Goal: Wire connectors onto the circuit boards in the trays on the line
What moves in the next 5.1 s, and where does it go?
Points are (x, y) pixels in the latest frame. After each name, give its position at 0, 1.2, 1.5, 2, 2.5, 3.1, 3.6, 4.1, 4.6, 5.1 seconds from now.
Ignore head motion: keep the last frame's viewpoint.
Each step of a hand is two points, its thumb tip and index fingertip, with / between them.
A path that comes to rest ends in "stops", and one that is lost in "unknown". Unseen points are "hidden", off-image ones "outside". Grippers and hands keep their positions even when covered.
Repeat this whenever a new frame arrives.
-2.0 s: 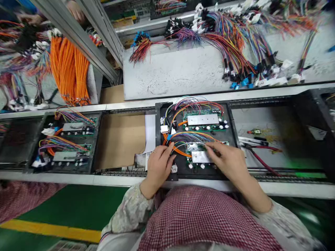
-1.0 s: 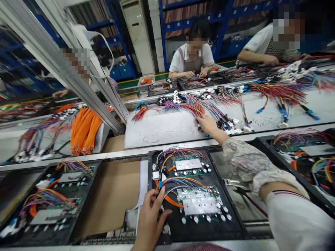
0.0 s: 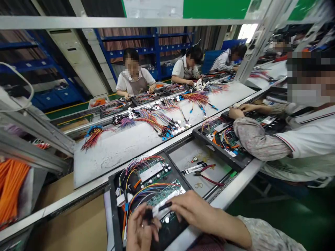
wire harness with black connectors: (156, 211) (134, 224) (133, 223) (134, 224) (132, 221) stops
left hand: (145, 221)/(148, 203) (142, 219)/(147, 217) (139, 217)/(144, 207) (138, 217)/(142, 208) (138, 214)/(143, 210) (135, 211)/(140, 206) (136, 210)/(140, 204) (136, 211)/(140, 203) (137, 211)/(141, 204) (137, 210)/(141, 202)
right hand: (170, 211)/(176, 223) (170, 214)/(174, 217) (163, 203)/(162, 202) (161, 202)/(162, 201) (161, 212)/(161, 206) (162, 202)/(162, 200) (161, 202)/(162, 201) (166, 214)/(173, 215) (176, 189)/(178, 187) (177, 189)/(180, 187)

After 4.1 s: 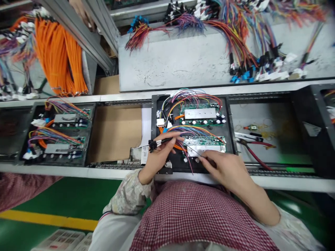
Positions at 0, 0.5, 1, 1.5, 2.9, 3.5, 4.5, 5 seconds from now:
right hand: (203, 157)/(206, 158) (222, 142)/(220, 140) (221, 142)/(221, 141) (212, 145)/(209, 144) (201, 152)/(203, 152) (209, 150)/(207, 143) (207, 143)/(206, 143) (206, 145)/(204, 144)

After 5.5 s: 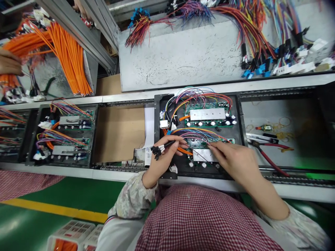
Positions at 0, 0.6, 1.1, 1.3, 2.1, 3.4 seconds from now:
wire harness with black connectors: (167, 145) (168, 145) (168, 145) (168, 145) (168, 145) (179, 143)
left hand: (180, 142)/(183, 140) (180, 142)/(185, 141) (180, 141)/(184, 140) (180, 141)/(184, 140) (180, 141)/(183, 141) (175, 150)/(185, 138)
right hand: (212, 147)/(210, 146) (213, 147)/(212, 146) (210, 150)/(208, 149) (212, 149)/(209, 147) (212, 146)/(212, 145) (200, 147)/(201, 144)

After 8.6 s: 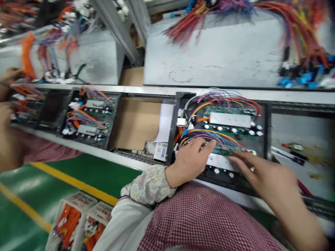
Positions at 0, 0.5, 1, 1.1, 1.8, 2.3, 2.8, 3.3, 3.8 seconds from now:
wire harness with blue connector: hidden hidden (334, 49) outside (219, 169) (180, 141) (190, 146) (186, 146) (182, 145)
left hand: (206, 151)/(216, 141) (205, 157)/(221, 152) (203, 152)/(218, 149) (205, 153)/(219, 150) (232, 171)/(238, 167) (194, 145)/(196, 143) (201, 147)/(203, 141) (200, 146)/(201, 141) (199, 148)/(199, 140)
right hand: (235, 161)/(234, 154) (331, 95)/(330, 90) outside/(329, 30) outside (251, 184)/(243, 189) (283, 165)/(282, 169) (268, 162)/(260, 160) (261, 174)/(258, 178) (263, 165)/(255, 162)

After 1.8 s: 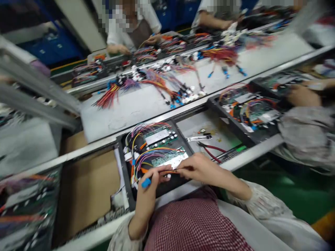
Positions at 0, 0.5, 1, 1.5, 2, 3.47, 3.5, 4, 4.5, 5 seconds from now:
wire harness with blue connector: (157, 176) (129, 175) (132, 174) (129, 176) (133, 177) (137, 182) (137, 182) (136, 181) (143, 176) (146, 169)
left hand: (161, 172)/(167, 167) (133, 171)/(137, 169) (139, 169)/(141, 164) (137, 170)/(138, 165) (138, 171)/(139, 166) (139, 176)/(141, 171) (139, 176)/(141, 171) (138, 175)/(141, 170) (138, 180)/(146, 169) (145, 179)/(149, 167)
right hand: (177, 173)/(179, 179) (188, 150)/(194, 151) (187, 152)/(188, 153) (186, 162)/(191, 165) (187, 156)/(186, 156) (157, 165)/(157, 165) (157, 165)/(157, 165) (157, 168)/(156, 166) (192, 150)/(192, 150) (186, 151)/(184, 152)

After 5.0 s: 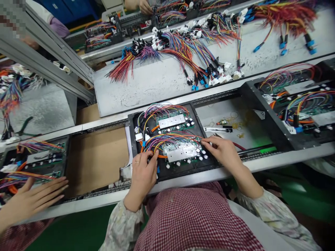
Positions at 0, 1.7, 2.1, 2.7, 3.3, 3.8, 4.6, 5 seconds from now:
red-handled cutting pliers: (236, 145) hidden (214, 174) (224, 144) (224, 145) (223, 148) hidden hidden
black tray with two circuit boards: (298, 103) hidden (216, 144) (173, 147) (144, 155) (133, 155) (162, 151) (151, 156)
wire harness with black connectors: hidden hidden hidden hidden hidden hidden (178, 73) (156, 161)
left hand: (154, 161)/(159, 151) (149, 161)/(140, 146) (195, 181)/(184, 153) (154, 175)/(153, 155) (122, 182)/(112, 167) (109, 186)/(93, 173) (132, 182)/(118, 171) (127, 174)/(146, 161)

